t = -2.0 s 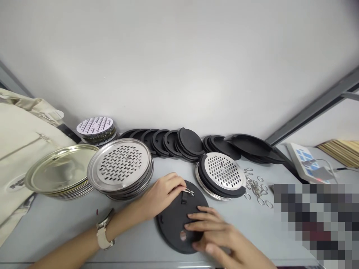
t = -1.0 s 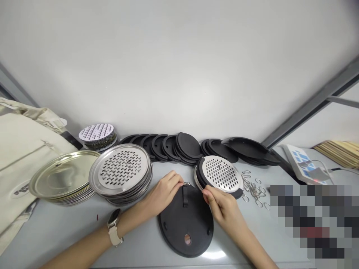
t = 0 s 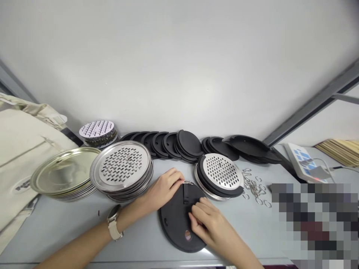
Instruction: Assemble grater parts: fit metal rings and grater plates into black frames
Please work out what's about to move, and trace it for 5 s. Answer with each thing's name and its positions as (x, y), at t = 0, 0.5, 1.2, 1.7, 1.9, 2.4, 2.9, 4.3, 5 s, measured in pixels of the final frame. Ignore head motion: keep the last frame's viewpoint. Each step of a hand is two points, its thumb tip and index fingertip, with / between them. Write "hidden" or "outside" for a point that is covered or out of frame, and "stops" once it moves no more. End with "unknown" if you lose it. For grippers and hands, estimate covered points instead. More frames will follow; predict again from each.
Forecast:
round black plastic frame with hole: (185, 217) (184, 220) (185, 226) stops
left hand: (181, 180)/(184, 185) (179, 181)/(182, 185) (178, 187)/(181, 191) (178, 189)/(182, 191) (176, 189)/(184, 190) (177, 187)/(182, 191) (177, 186)/(182, 188) (177, 186)/(180, 193) (177, 186)/(181, 193)
right hand: (191, 214)/(201, 229) (194, 215)/(183, 204) (194, 200)/(183, 186) (192, 202)/(182, 184) (192, 201)/(182, 183) (193, 202)/(183, 184) stops

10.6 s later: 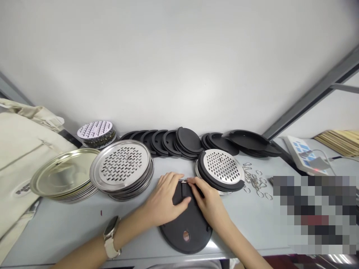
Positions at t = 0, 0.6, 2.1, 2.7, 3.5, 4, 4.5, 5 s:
round black plastic frame with hole: (185, 217) (177, 226) (175, 217) stops
small metal hook clip: (184, 181) (187, 187) (193, 192) stops
left hand: (186, 197)/(186, 179) (187, 223)/(188, 193) (189, 203)/(194, 185) (189, 201)/(194, 188) (189, 200)/(193, 187) (189, 200)/(193, 187) (189, 199)/(192, 184) (189, 199)/(192, 184)
right hand: (192, 185)/(186, 184) (191, 193)/(190, 195) (196, 198)/(202, 207) (197, 198)/(203, 208) (197, 198)/(203, 208) (198, 197)/(203, 206) (197, 195)/(200, 205) (199, 196)/(199, 203)

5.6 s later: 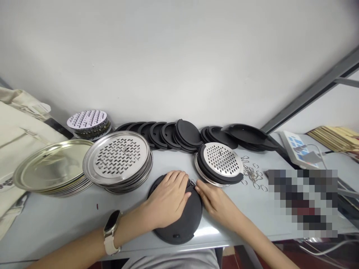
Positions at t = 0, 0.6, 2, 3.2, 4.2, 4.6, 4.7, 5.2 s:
right hand: (198, 188)/(200, 197) (199, 189)/(198, 196) (196, 191)/(201, 200) (198, 191)/(202, 201) (201, 192)/(192, 183) (200, 193)/(195, 190) (202, 191)/(196, 188) (201, 194)/(207, 207)

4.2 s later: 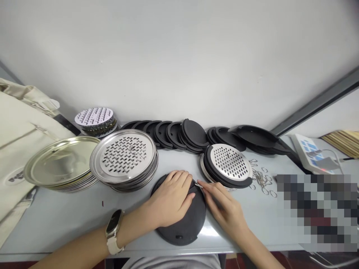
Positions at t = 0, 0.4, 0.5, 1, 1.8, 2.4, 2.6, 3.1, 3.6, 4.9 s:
small metal hook clip: (198, 185) (199, 185) (200, 185) (200, 191) (199, 188) (201, 181) (198, 183) stops
right hand: (207, 195)/(198, 185) (206, 195)/(202, 193) (209, 194)/(202, 190) (208, 197)/(214, 211) (201, 190)/(206, 205) (206, 188)/(205, 177) (204, 190)/(201, 187) (204, 189)/(200, 187) (205, 189)/(201, 183) (203, 191)/(198, 187)

